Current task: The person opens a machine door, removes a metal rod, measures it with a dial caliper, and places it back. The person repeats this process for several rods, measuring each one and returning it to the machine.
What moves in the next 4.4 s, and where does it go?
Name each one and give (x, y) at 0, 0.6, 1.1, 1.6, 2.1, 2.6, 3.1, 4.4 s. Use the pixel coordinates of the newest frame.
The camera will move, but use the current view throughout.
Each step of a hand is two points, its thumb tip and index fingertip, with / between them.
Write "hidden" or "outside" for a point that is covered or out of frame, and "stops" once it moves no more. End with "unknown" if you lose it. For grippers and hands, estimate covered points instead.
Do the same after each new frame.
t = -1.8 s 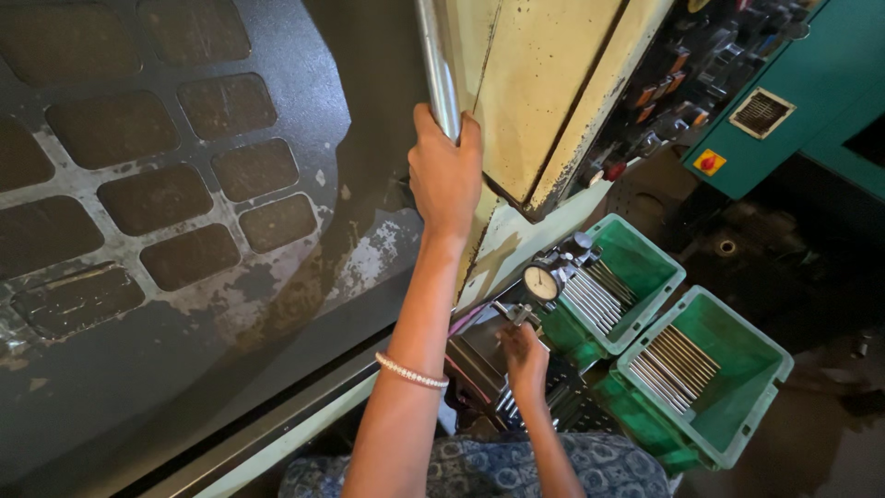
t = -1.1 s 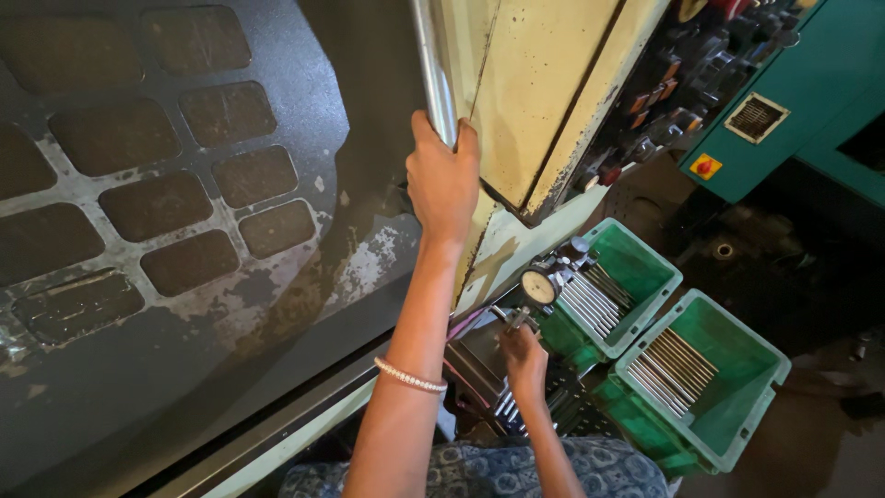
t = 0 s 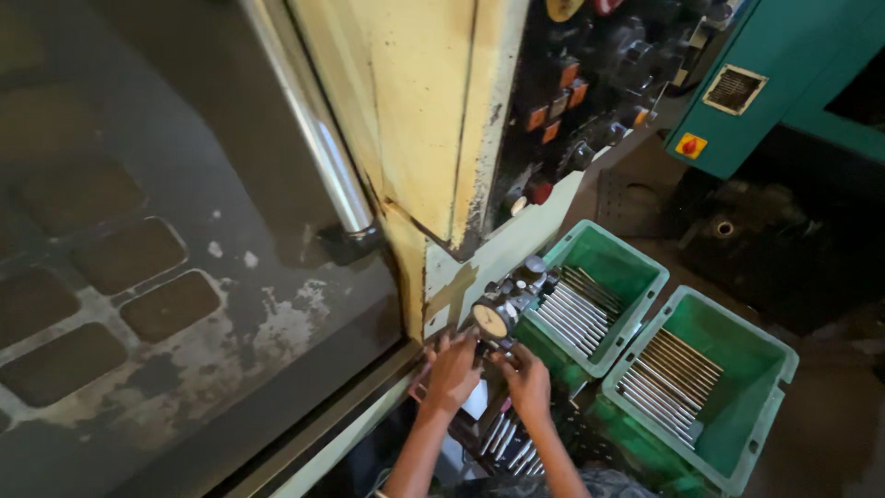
steel rod: (503, 354) (498, 402) (523, 403) (486, 451) (486, 450) (499, 463) (493, 470) (558, 410)
brass-coloured snap gauge plate: hidden (475, 404) (494, 436) hidden hidden hidden hidden hidden
dark steel snap gauge: hidden hidden (439, 461) outside outside outside (467, 479) (518, 469)
left hand: (479, 359)/(476, 331) (470, 405)/(469, 393) (429, 424)/(450, 443) (463, 451)/(478, 477) (473, 450)/(482, 466) (477, 456)/(487, 472) (460, 436)/(473, 442) (507, 419)/(525, 439)
right hand: (500, 362)/(503, 353) (489, 412)/(498, 410) (510, 414)/(511, 429) (506, 449)/(496, 448) (502, 452)/(503, 471) (492, 483)/(493, 483) (481, 495)/(488, 495) (578, 407)/(560, 410)

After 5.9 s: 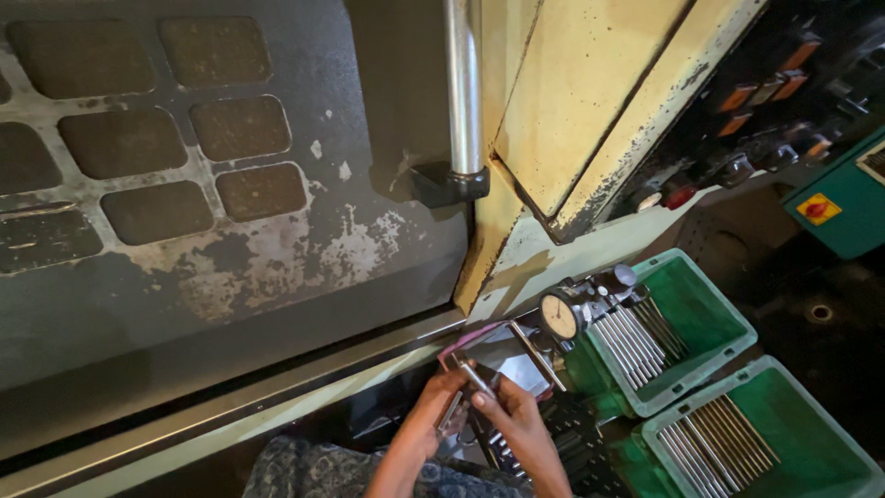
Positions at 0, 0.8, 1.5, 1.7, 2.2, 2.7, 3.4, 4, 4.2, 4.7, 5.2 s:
steel rod: (478, 382) (489, 380) (490, 385) (500, 391) (524, 376) (502, 379) (576, 365) (568, 379) (559, 384) (553, 385) (560, 370)
brass-coloured snap gauge plate: hidden hidden hidden hidden (489, 390) (481, 387) (477, 382) (470, 389) (473, 392) (480, 392) (488, 395)
dark steel snap gauge: (451, 409) (448, 407) (457, 409) (460, 414) (462, 414) (475, 392) hidden hidden hidden hidden hidden
left hand: (464, 363)/(469, 392) (464, 366)/(468, 385) (476, 370)/(482, 391) (476, 368)/(485, 388) (463, 367)/(473, 394) (475, 357)/(480, 354) (482, 370)/(488, 370) (474, 377)/(481, 376) (476, 379)/(483, 377) (482, 378)/(487, 377) (490, 381)/(497, 381)
right hand: (481, 398)/(478, 390) (497, 390)/(490, 384) (504, 397)/(495, 413) (496, 400)/(492, 404) (508, 385)/(506, 395) (493, 393)/(492, 395) (571, 369)/(581, 382) (556, 391)/(567, 383) (544, 389)/(541, 383) (539, 396)/(540, 386) (546, 376)/(549, 372)

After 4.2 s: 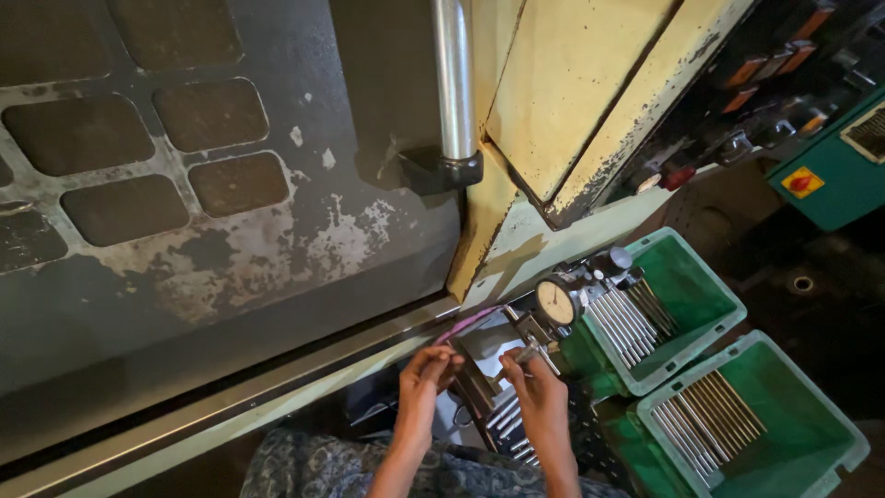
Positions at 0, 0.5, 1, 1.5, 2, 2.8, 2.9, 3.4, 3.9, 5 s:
steel rod: (523, 357) (518, 358) (526, 344) (531, 338) (607, 364) (632, 325) stops
steel rod: hidden hidden hidden hidden hidden hidden hidden (536, 413) (582, 416) (517, 366)
brass-coloured snap gauge plate: (441, 368) (447, 368) (455, 371) (457, 368) (455, 379) hidden hidden hidden hidden hidden
left hand: (443, 355)/(451, 354) (449, 354)/(455, 353) (456, 357)/(464, 357) (459, 356)/(467, 355) (453, 362)/(462, 360) (532, 439)/(530, 433) (533, 432)/(531, 427) (559, 432)/(552, 422) (604, 418)/(594, 405) (502, 368)/(504, 361)
right hand: (508, 362)/(507, 357) (505, 369)/(506, 360) (512, 350)/(515, 346) (517, 347)/(519, 340) (605, 355)/(595, 344) (622, 336)/(627, 320) (632, 328)/(640, 328) (585, 391)/(595, 401) (576, 426)/(554, 396) (533, 362)/(530, 363)

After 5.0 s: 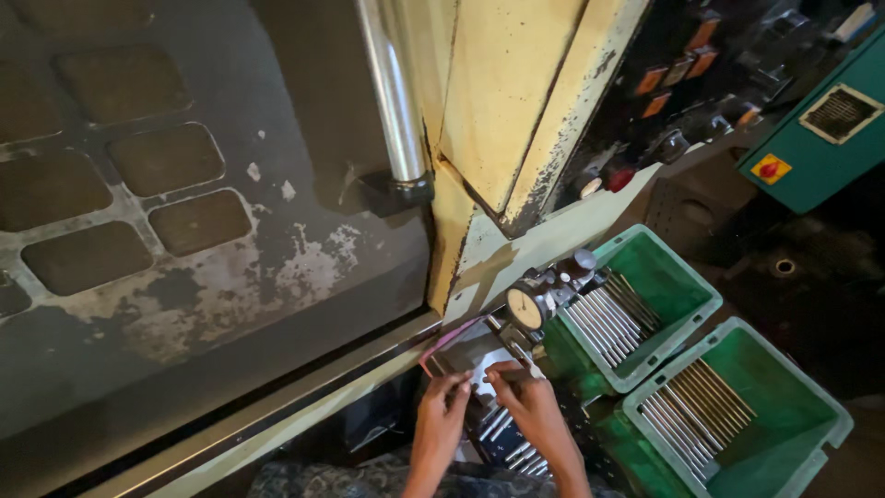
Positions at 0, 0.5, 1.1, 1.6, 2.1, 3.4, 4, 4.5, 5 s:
steel rod: (478, 382) (492, 382) (501, 380) (509, 375) (515, 386) (591, 326) (597, 322) (615, 319) (591, 317)
left hand: (466, 386)/(467, 378) (500, 390)/(491, 365) (456, 358)/(497, 356) (509, 367)/(516, 364) (498, 355)/(514, 356) (451, 71)/(436, 88) (466, 67)/(454, 85) (468, 66)/(457, 81) (461, 69)/(449, 89)
right hand: (491, 377)/(491, 378) (491, 397)/(487, 384) (486, 393)/(493, 384) (492, 407)/(494, 388) (491, 388)/(493, 375) (619, 327)/(587, 297) (626, 325)/(595, 298) (639, 317)/(618, 306) (619, 322)/(599, 307)

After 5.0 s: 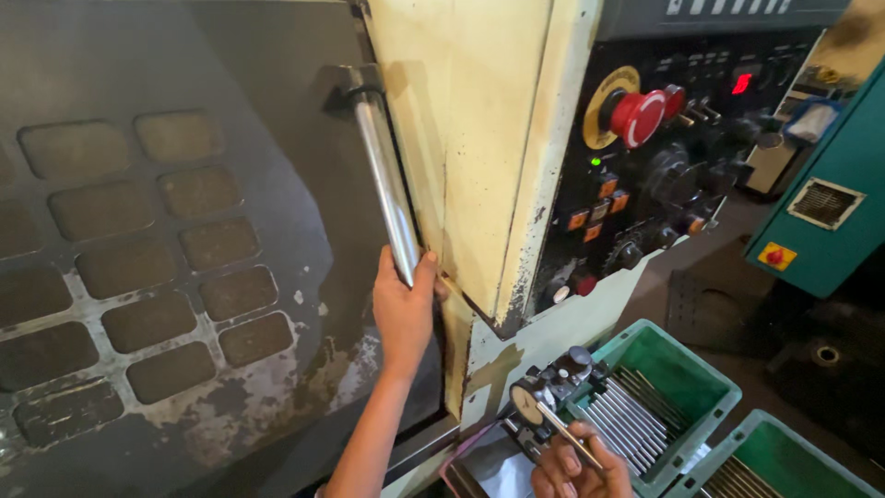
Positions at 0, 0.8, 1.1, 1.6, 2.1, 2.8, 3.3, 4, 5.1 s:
steel rod: (573, 440) (539, 450) (541, 448) (539, 446) (556, 443) (540, 459) (544, 491) outside outside
left hand: (431, 254)/(424, 265) (431, 252)/(425, 264) (431, 252)/(427, 264) (430, 250)/(426, 263) (432, 250)/(428, 261) (413, 255)/(408, 264) (416, 259)/(400, 256) (427, 252)/(403, 244) (452, 220)/(435, 214)
right hand: (600, 444)/(577, 430) (564, 441)/(541, 440) (563, 439)/(542, 440) (563, 438)/(544, 439) (580, 435)/(559, 436) (566, 457)/(541, 450) unknown

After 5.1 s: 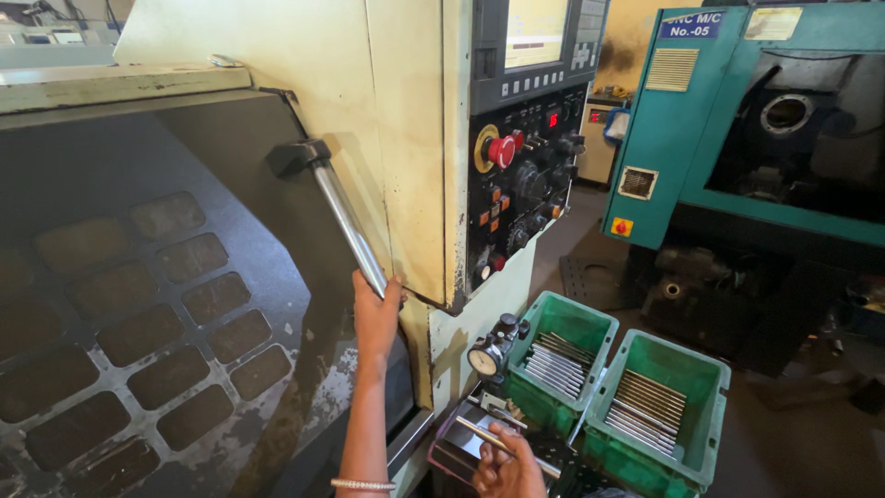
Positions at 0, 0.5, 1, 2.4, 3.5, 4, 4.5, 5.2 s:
steel rod: (507, 447) (505, 419) (497, 406) (358, 271) (371, 287) (377, 296) (374, 303) (375, 305)
left hand: (396, 276)/(383, 275) (395, 269)/(382, 270) (396, 271)/(379, 265) (207, 330)/(162, 296) (215, 329)/(174, 299) (215, 338)/(176, 307) (210, 345)/(171, 314) (216, 354)/(171, 321)
right hand: (507, 433)/(493, 429) (509, 402)/(488, 406) (520, 394)/(498, 396) (341, 269)/(351, 233) (348, 278)/(362, 250) (353, 286)/(367, 259) (351, 291)/(364, 265) (351, 295)/(366, 267)

